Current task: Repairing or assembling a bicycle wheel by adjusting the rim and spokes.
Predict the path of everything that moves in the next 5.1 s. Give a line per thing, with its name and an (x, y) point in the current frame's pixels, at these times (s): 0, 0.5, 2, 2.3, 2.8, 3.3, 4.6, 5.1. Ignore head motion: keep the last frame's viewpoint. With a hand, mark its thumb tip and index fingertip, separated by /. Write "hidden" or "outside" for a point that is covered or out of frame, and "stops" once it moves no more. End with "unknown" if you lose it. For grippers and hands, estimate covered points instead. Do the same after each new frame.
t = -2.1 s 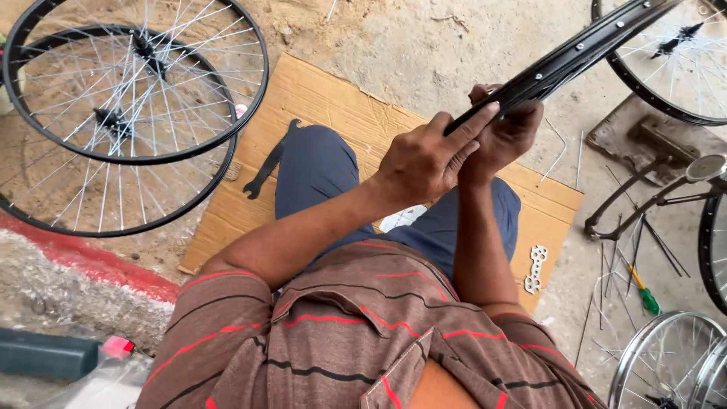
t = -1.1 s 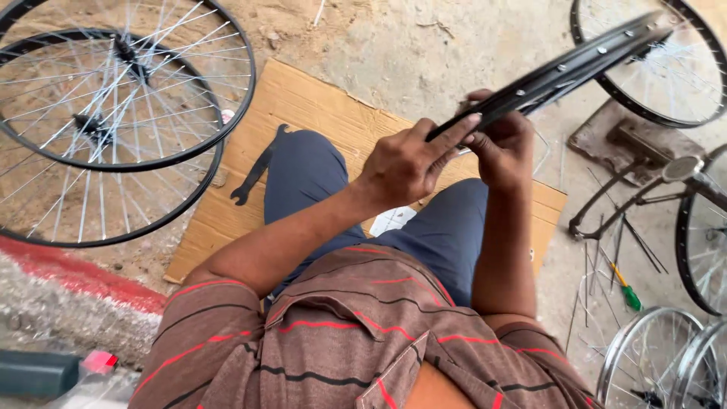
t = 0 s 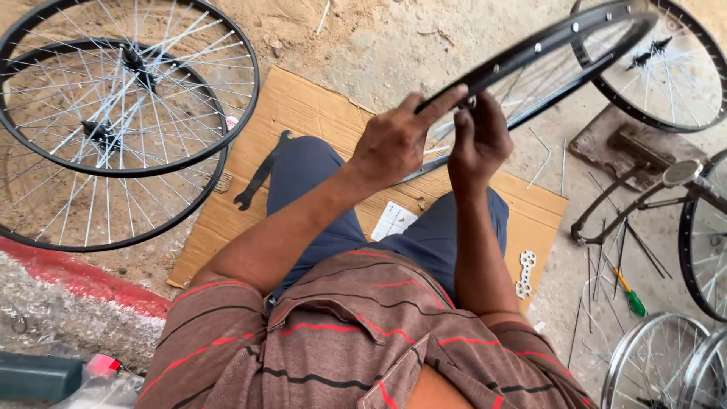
black spoked bicycle wheel: (517, 89) (526, 78) (541, 85) (524, 74) (503, 76) (502, 74) (532, 84) (537, 79)
small metal spoke key: (470, 103) (465, 116) (490, 115) (471, 106) (459, 93) (458, 95) (486, 121) hidden
left hand: (427, 122)/(460, 88) (449, 136)/(460, 97) (455, 137)/(472, 97) (434, 136)/(458, 92) (439, 127)/(449, 80) (443, 121)/(454, 76) (461, 148)/(478, 110) (471, 143)/(491, 104)
right hand: (471, 110)/(483, 94) (461, 95)/(469, 84) (473, 122)/(492, 92) (462, 110)/(475, 83) (481, 71)/(451, 61) (432, 88)/(436, 78) (461, 110)/(472, 87) (476, 100)/(496, 89)

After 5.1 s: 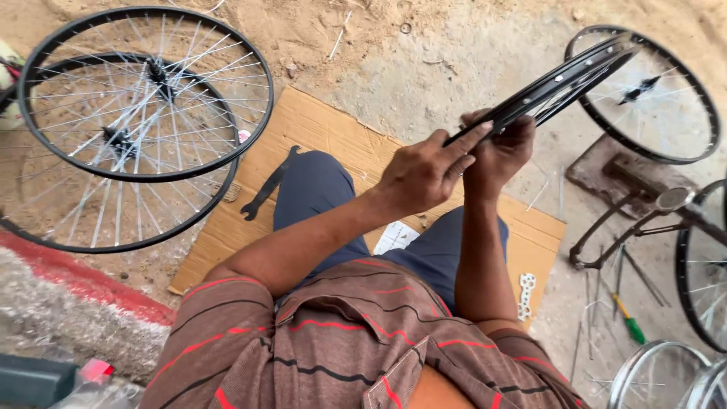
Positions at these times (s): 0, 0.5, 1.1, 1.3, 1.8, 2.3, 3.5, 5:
black spoked bicycle wheel: (528, 105) (511, 105) (501, 108) (506, 99) (510, 106) (518, 102) (524, 107) (512, 110)
small metal spoke key: hidden hidden (463, 122) (464, 126) (469, 124) (472, 133) (481, 140) hidden
left hand: (469, 160)/(487, 125) (426, 154)/(460, 115) (446, 143)/(457, 103) (453, 145)/(464, 103) (455, 143)/(468, 103) (463, 151)/(478, 114) (462, 157)/(478, 120) (421, 152)/(464, 115)
right hand: (472, 122)/(490, 113) (509, 127)/(515, 117) (467, 129)/(462, 113) (446, 116)/(456, 93) (473, 136)/(483, 124) (462, 142)/(462, 117) (473, 124)/(488, 124) (479, 129)/(464, 102)

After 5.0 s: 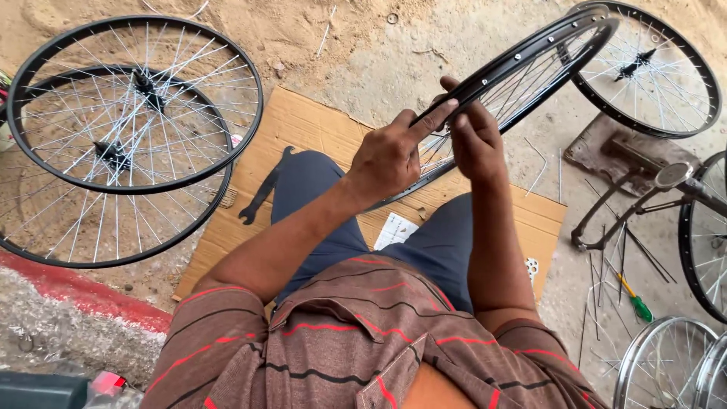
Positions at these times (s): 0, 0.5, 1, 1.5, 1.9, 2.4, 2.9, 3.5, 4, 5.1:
black spoked bicycle wheel: (502, 95) (506, 88) (504, 101) (499, 81) (495, 76) (510, 86) (496, 98) (511, 89) (523, 92) (524, 90)
left hand: (413, 144)/(452, 103) (419, 149)/(458, 111) (415, 143)/(455, 102) (419, 143)/(455, 96) (415, 147)/(447, 98) (430, 149)/(459, 104) (415, 150)/(451, 102) (416, 140)/(461, 99) (426, 152)/(469, 109) (430, 155)/(475, 114)
right hand: (470, 117)/(454, 90) (437, 120)/(437, 86) (441, 102)/(443, 94) (443, 88)/(463, 105) (466, 100)/(435, 81) (461, 119)/(482, 100) (465, 117)/(442, 103) (463, 133)/(453, 120) (479, 130)/(468, 104) (463, 143)/(460, 113)

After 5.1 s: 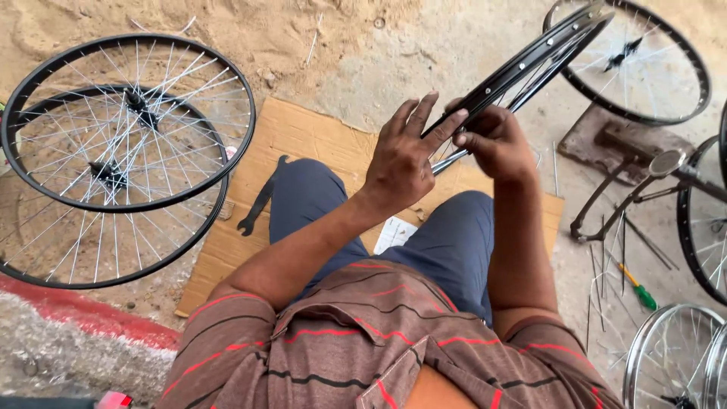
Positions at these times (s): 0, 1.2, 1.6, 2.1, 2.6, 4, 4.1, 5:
black spoked bicycle wheel: (511, 84) (475, 91) (466, 102) (466, 99) (482, 90) (517, 100) (519, 107) (502, 88)
small metal spoke key: hidden (443, 113) (446, 98) (441, 98) hidden hidden hidden hidden
left hand: (423, 155)/(464, 112) (417, 137)/(442, 89) (433, 131)/(438, 86) (428, 127)/(434, 83) (447, 129)/(456, 87) (447, 160)/(461, 125) (448, 169)/(463, 134) (439, 147)/(448, 111)
right hand: (454, 141)/(449, 112) (449, 110)/(449, 100) (442, 104)/(446, 88) (452, 96)/(448, 71) (437, 103)/(444, 73) (484, 128)/(480, 105) (499, 126)/(474, 104) (459, 126)/(439, 113)

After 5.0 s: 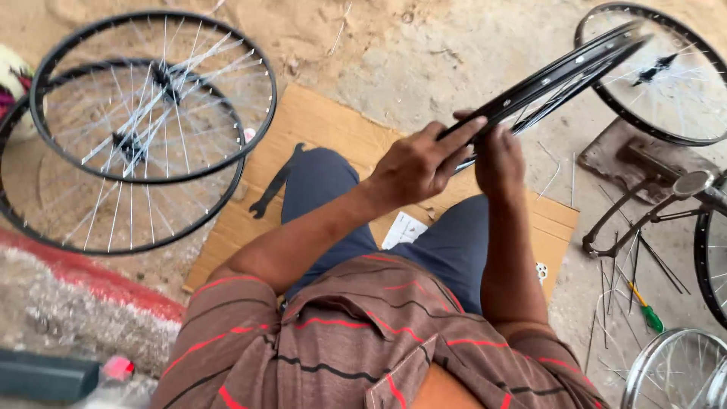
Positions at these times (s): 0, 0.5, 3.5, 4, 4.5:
black spoked bicycle wheel: (536, 95) (529, 88) (408, 153) (460, 175) hidden
left hand: (466, 152)/(479, 115) (462, 146)/(474, 112) (318, 159)/(308, 157) (428, 166)/(420, 163) unknown

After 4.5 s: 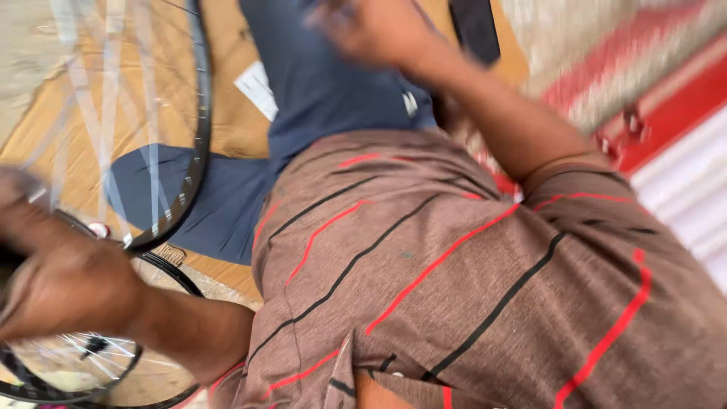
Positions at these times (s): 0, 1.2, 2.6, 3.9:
right hand: (338, 34)/(343, 26) outside outside outside

